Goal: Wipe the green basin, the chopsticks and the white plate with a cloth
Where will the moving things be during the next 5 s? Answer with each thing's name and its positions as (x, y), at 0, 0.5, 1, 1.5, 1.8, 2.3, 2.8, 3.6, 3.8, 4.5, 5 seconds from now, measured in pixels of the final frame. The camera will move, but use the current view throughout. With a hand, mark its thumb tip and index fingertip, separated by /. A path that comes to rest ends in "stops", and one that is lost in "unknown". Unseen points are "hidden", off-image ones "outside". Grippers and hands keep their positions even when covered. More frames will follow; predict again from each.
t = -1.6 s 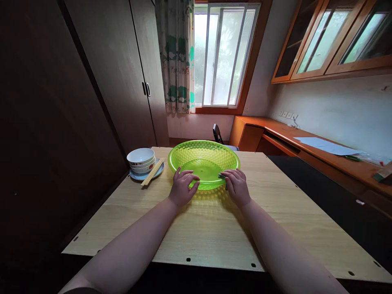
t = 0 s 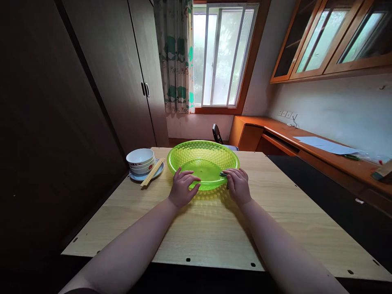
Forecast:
small blue-grey cloth: (224, 175) (224, 175) (219, 179) (221, 177) (224, 175) (224, 175) (218, 180) (224, 175) (225, 174) (217, 179) (219, 178)
right hand: (228, 175)/(221, 173) (228, 175)/(222, 173) (222, 180)/(215, 176) (225, 178)/(218, 175) (228, 175)/(221, 174) (228, 176)/(221, 174) (222, 181)/(216, 177) (229, 176)/(222, 173) (231, 174)/(224, 173) (221, 181)/(214, 176) (224, 179)/(216, 176)

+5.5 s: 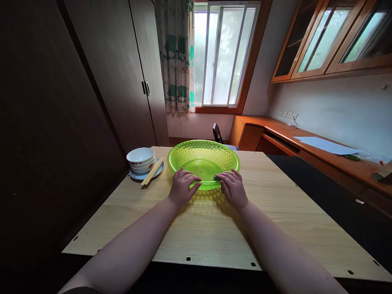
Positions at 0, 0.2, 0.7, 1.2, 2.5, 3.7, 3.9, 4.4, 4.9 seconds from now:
small blue-grey cloth: (217, 179) (223, 176) (218, 178) (226, 176) (220, 181) (221, 178) (226, 176) (218, 180) (225, 176)
right hand: (222, 180)/(215, 176) (227, 176)/(220, 174) (222, 180)/(215, 175) (230, 174)/(223, 173) (227, 177)/(221, 170) (224, 177)/(220, 176) (229, 174)/(225, 174) (221, 180)/(215, 176) (229, 174)/(223, 173)

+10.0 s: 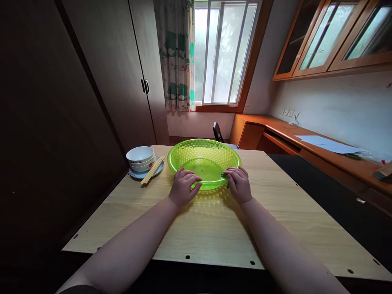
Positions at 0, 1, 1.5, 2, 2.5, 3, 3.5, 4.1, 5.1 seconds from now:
green plastic basin: (205, 163) (203, 163) (204, 163) (204, 156) (201, 147) (205, 147) (219, 157) (212, 157) hidden
small blue-grey cloth: (225, 175) (234, 170) (233, 172) (246, 167) (238, 170) (228, 175) (222, 193) (219, 143) (203, 152)
left hand: (201, 183)/(201, 182) (201, 185)/(202, 180) (196, 182)/(198, 181) (187, 171)/(186, 171) (178, 164)/(178, 166) (179, 165)/(181, 168) (182, 169)/(186, 173) (188, 174)/(187, 177) unknown
right hand: (229, 174)/(223, 174) (242, 166)/(242, 169) (238, 166)/(236, 174) (252, 166)/(249, 170) (240, 170)/(241, 170) (232, 178)/(230, 177) (227, 199)/(224, 195) (225, 146)/(223, 140) (208, 167)/(201, 150)

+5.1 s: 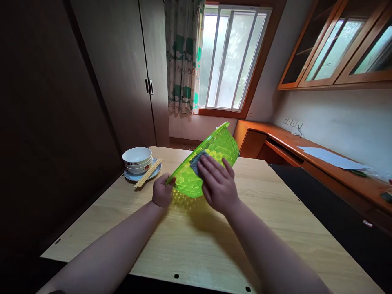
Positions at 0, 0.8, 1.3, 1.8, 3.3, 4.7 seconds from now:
small blue-grey cloth: (198, 163) (194, 165) (214, 152) (213, 153) (210, 154) (198, 163)
right hand: (203, 180)/(196, 162) (196, 184)/(185, 168) (217, 166)/(213, 148) (214, 168)/(212, 149) (215, 169)/(207, 153) (203, 180)/(192, 163)

